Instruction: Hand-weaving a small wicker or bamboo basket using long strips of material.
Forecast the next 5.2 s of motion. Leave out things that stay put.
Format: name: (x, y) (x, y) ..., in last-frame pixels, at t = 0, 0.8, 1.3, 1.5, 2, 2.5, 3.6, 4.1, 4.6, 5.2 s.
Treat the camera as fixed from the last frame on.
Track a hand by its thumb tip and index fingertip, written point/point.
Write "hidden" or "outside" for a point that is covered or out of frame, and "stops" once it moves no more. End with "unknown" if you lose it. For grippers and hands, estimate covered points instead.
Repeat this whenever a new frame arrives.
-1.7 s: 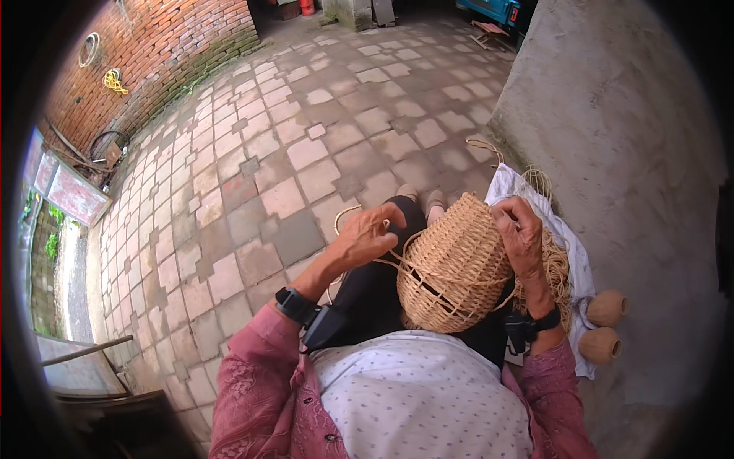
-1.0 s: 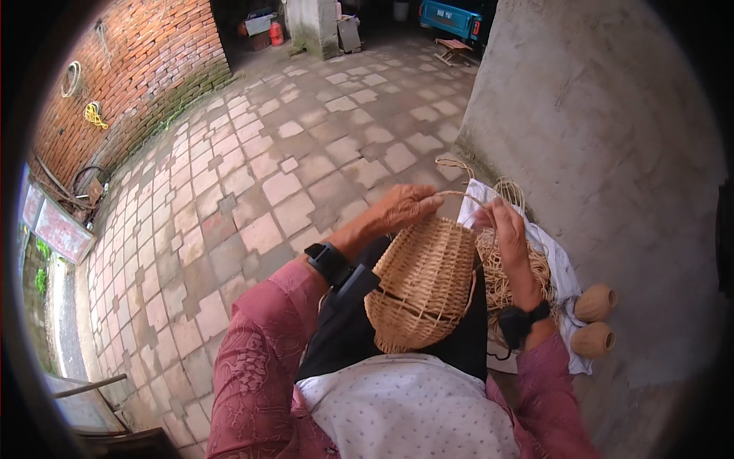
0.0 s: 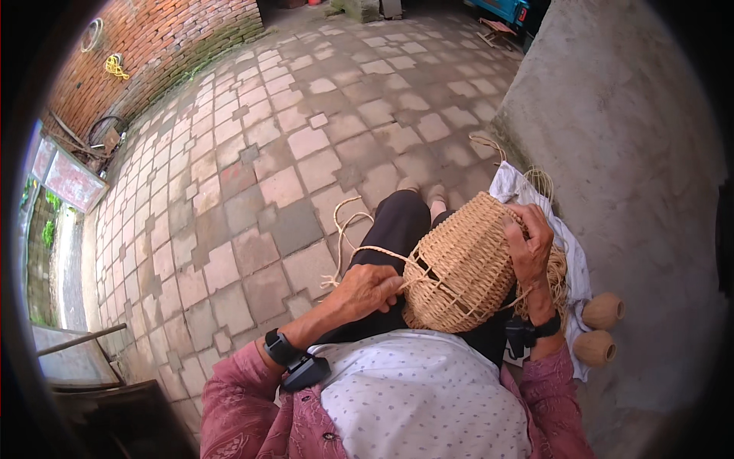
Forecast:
partly woven straw basket: (461, 265) (460, 262) (453, 256) (453, 255) (449, 251) (449, 251) (458, 258) (466, 260) (460, 257) (463, 254)
long twisted straw weaving strand: (404, 282) (406, 228) (409, 224) (414, 207) (387, 231) (383, 232) (304, 261) (386, 252) (369, 221) (363, 235)
left hand: (401, 275)/(397, 284) (418, 250)/(419, 255) (428, 262)/(420, 239) (420, 259)/(423, 223) (418, 254)/(406, 221) (411, 248)/(402, 224) (183, 258)/(187, 257) (245, 238)/(250, 234) (331, 222)/(331, 215) (418, 248)/(416, 250)
right hand: (507, 220)/(509, 210) (511, 217)/(508, 212) (479, 200)/(482, 197) (478, 201)/(483, 196) (473, 201)/(480, 193) (476, 201)/(481, 192) (493, 209)/(496, 200) (502, 213)/(505, 204) (504, 214)/(505, 203) (506, 220)/(508, 208)

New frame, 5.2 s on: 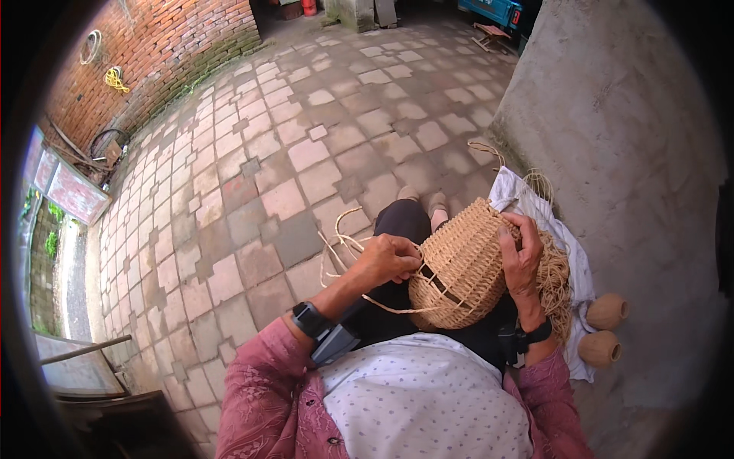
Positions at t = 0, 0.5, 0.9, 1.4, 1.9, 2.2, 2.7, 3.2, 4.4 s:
partly woven straw basket: (462, 265) (461, 261) (456, 258) (452, 255) stops
long twisted straw weaving strand: (362, 248) (401, 219) (394, 234) (398, 257) (405, 236) (403, 241) (385, 242) (300, 237) (390, 255)
left hand: (417, 260)/(416, 262) (417, 248)/(412, 242) (427, 267)/(419, 264) (392, 255)/(390, 257) (417, 256)/(410, 257) (415, 259)/(407, 257) (356, 224)/(355, 224) (208, 202)/(207, 203) (385, 258)/(379, 254)
right hand: (504, 229)/(506, 217) (501, 238)/(506, 224) (480, 207)/(489, 200) (478, 204)/(486, 201) (477, 204)/(484, 201) (479, 203)/(485, 201) (481, 199)/(485, 201) (485, 202)/(490, 205) (540, 250)/(546, 242)

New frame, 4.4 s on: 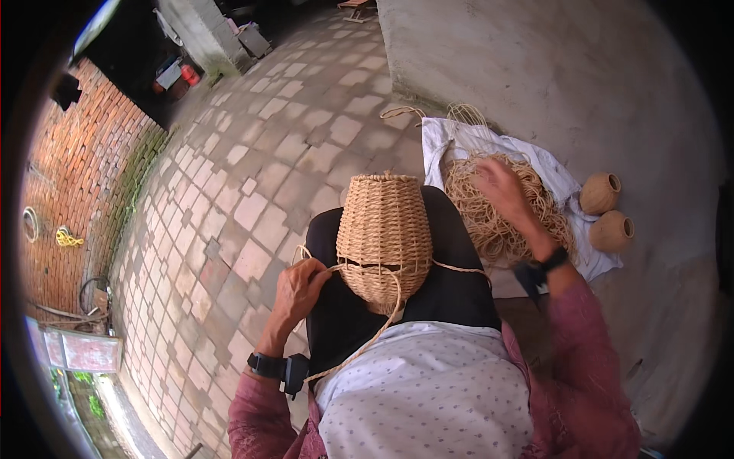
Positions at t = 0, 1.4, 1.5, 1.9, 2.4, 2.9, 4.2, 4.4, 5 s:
long twisted straw weaving strand: (334, 269) (288, 276) (276, 312) (333, 268) (340, 266) (335, 260) (307, 268) (301, 274) (318, 265)
left hand: (327, 274)/(322, 274) (230, 294)/(227, 294) (200, 317)/(199, 314) (315, 273)/(318, 260) (331, 266)/(328, 272) (327, 266)/(324, 257) (357, 262)/(352, 263) (353, 267)/(349, 267) (303, 265)/(306, 266)
right hand: (475, 182)/(479, 171) (373, 179)/(386, 180) (368, 181)/(380, 181) (419, 261)/(416, 256) (421, 276)/(394, 271) (355, 183)/(365, 166) (386, 202)/(379, 181) (387, 201)/(383, 181) (384, 191)/(389, 177)

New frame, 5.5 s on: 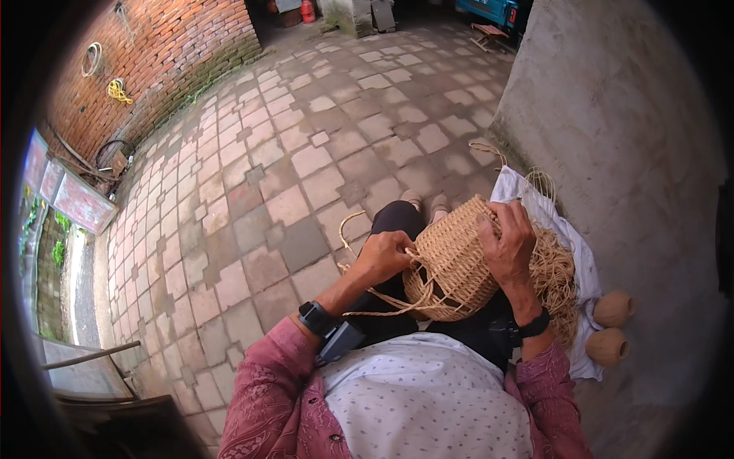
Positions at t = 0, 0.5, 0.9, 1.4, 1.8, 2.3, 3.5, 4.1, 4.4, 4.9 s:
long twisted straw weaving strand: (408, 257) (408, 247) (301, 245) (399, 284) (312, 247) (365, 251) (408, 244) (405, 243) (404, 243) (392, 232)
left hand: (413, 257)/(411, 251) (426, 272)/(420, 273) (221, 214)/(218, 213) (387, 265)/(387, 261) (231, 222)/(231, 229) (323, 236)/(324, 242) (417, 258)/(415, 258) (414, 260)/(410, 259) (412, 260)/(408, 262) (410, 261)/(404, 263)
right hand: (483, 217)/(491, 207) (477, 202)/(484, 203) (479, 200)/(485, 203) (476, 199)/(481, 203) (477, 201)/(483, 205) (483, 203)/(485, 204) (494, 208)/(495, 203) (487, 210)/(491, 206) stops

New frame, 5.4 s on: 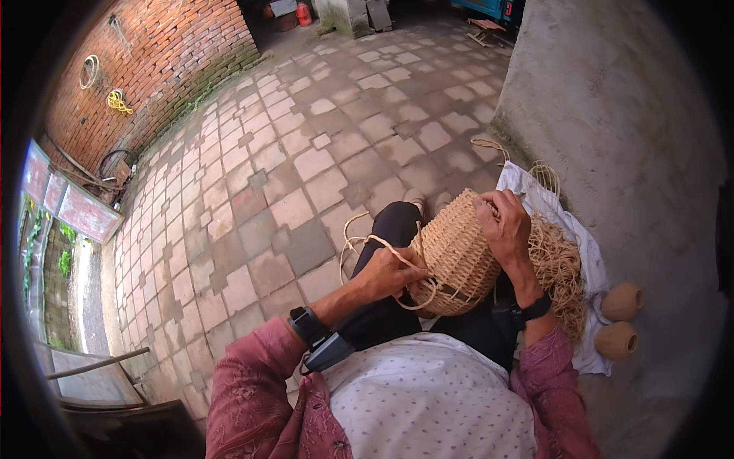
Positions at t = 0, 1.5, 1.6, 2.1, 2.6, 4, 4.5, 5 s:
long twisted straw weaving strand: (396, 252) (405, 228) (404, 229) (415, 248) (386, 249) (411, 258) (397, 257) (319, 246)
left hand: (422, 271)/(421, 275) (414, 250)/(413, 246) (415, 252)/(415, 250) (407, 248)/(406, 251) (362, 218)/(370, 213) (391, 253)/(393, 249) (382, 248)/(385, 233) (210, 237)/(212, 240)

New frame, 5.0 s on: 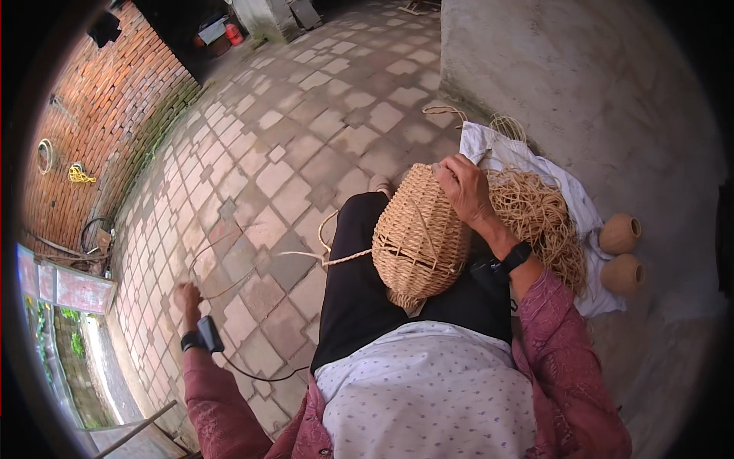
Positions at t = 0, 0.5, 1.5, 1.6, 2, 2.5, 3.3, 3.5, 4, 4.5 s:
partly woven straw basket: (421, 235) (419, 236) (420, 228) (420, 226) (419, 221) (423, 218) (412, 225) (412, 224) stops
long twisted straw weaving strand: (298, 257) (363, 224) (381, 251) (381, 250) (384, 250) (361, 256) (359, 219) (371, 228) (379, 234) (330, 224)
left hand: (194, 278)/(197, 281) (344, 244)/(344, 246) (380, 234)/(384, 238) (382, 235)/(383, 238) (384, 237)/(384, 238) (387, 239)/(383, 236) (359, 221)/(363, 227) (373, 224)/(376, 227) (379, 234)/(379, 236) (379, 233)/(381, 231)
right hand: (436, 169)/(443, 171) (417, 169)/(427, 169) (437, 170)/(438, 161) (438, 169)/(438, 159) (433, 169)/(435, 156) (432, 155)/(441, 154) (426, 169)/(431, 158) (427, 170)/(432, 158) (425, 171)/(430, 157) (432, 165)/(439, 158)

